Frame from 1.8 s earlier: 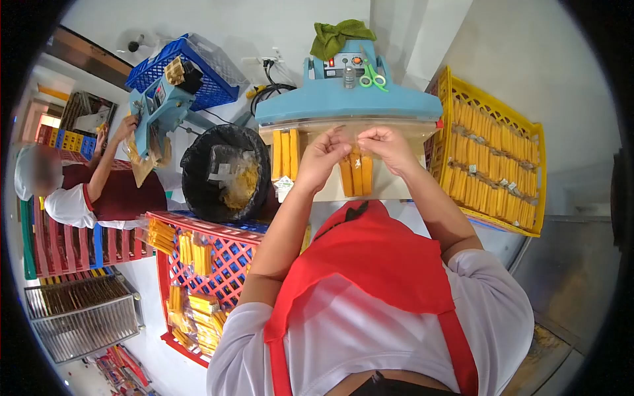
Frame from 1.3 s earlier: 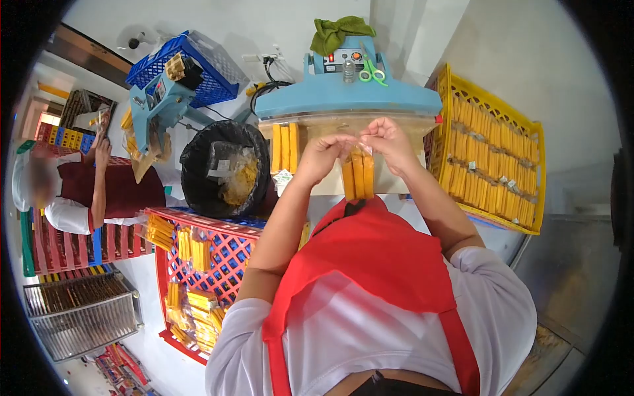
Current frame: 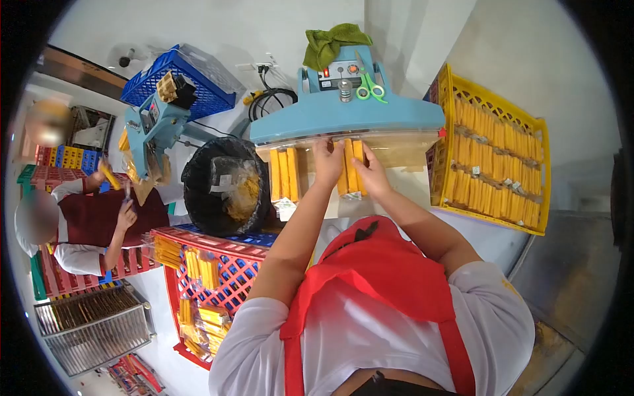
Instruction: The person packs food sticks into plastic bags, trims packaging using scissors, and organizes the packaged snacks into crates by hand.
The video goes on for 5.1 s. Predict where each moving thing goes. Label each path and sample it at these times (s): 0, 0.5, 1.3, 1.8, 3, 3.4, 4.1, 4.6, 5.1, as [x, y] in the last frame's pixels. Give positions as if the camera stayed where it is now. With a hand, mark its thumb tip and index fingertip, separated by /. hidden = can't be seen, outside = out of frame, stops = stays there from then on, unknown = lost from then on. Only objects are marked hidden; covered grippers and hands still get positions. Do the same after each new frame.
clear bag of yellow food sticks: [352, 166] [326, 170] [314, 174] stops
clear bag of yellow food sticks: hidden hidden [246, 321] [249, 324] [156, 278] [177, 235] [316, 161] [372, 154] [382, 193]
left hand: [340, 141]/[332, 137] [304, 194]/[295, 177] [283, 224]/[271, 212] [268, 321]/[253, 309] [176, 250]/[147, 229] [168, 215]/[184, 187] [308, 159]/[284, 136] [359, 161]/[359, 153] [365, 179]/[368, 175]
right hand: [353, 158]/[357, 143] [331, 159]/[334, 145] [331, 159]/[334, 148] [282, 193]/[277, 184] [208, 238]/[186, 213] [164, 197]/[174, 198] [331, 147]/[330, 111] [385, 157]/[381, 151] [391, 180]/[388, 178]

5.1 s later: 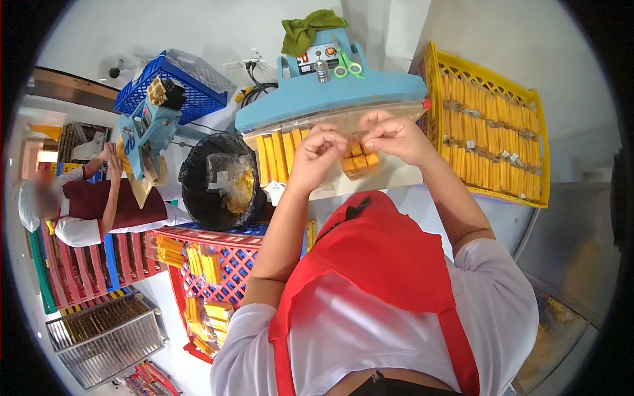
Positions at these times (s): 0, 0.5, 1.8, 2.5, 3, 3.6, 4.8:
clear bag of yellow food sticks: [359, 158] [364, 158] [377, 168] [365, 143] [334, 148] [329, 149] [329, 149]
clear bag of yellow food sticks: hidden hidden hidden hidden hidden [259, 302] [196, 172]
left hand: [343, 148]/[345, 144] [339, 127]/[342, 123] [361, 140]/[360, 134] [353, 116]/[344, 114] [272, 189]/[268, 184] [268, 302]/[260, 295] [105, 268]/[96, 261]
right hand: [370, 147]/[366, 145] [376, 130]/[375, 130] [378, 125]/[385, 116] [365, 130]/[371, 117] [334, 131]/[340, 117] [334, 125]/[339, 113] [214, 174]/[194, 157]

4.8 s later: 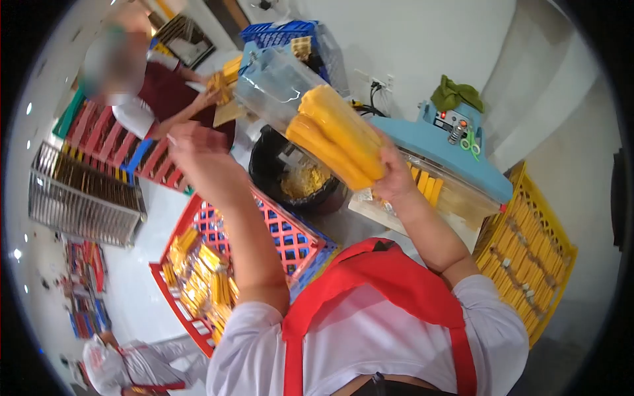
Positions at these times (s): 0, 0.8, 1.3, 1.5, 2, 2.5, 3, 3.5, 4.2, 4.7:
clear bag of yellow food sticks: [332, 134] [474, 165] [486, 217] [487, 218] [475, 240] [483, 232] [477, 250] [476, 246] stops
left hand: [197, 132]/[189, 119] [466, 185]/[456, 135] [484, 207]/[485, 199] [487, 205]/[487, 201] [477, 217]/[478, 216] [488, 217]/[489, 216] [485, 219]/[484, 215] [481, 212]/[476, 207] [481, 214]/[486, 213] [489, 220]/[493, 215]
right hand: [382, 148]/[362, 122] [479, 190]/[501, 166] [498, 218]/[503, 209] [501, 218]/[501, 214] [496, 229]/[494, 228] [497, 230]/[499, 230] [499, 229]/[500, 227] [496, 223]/[503, 214] [499, 221]/[503, 217] [492, 224]/[491, 218]

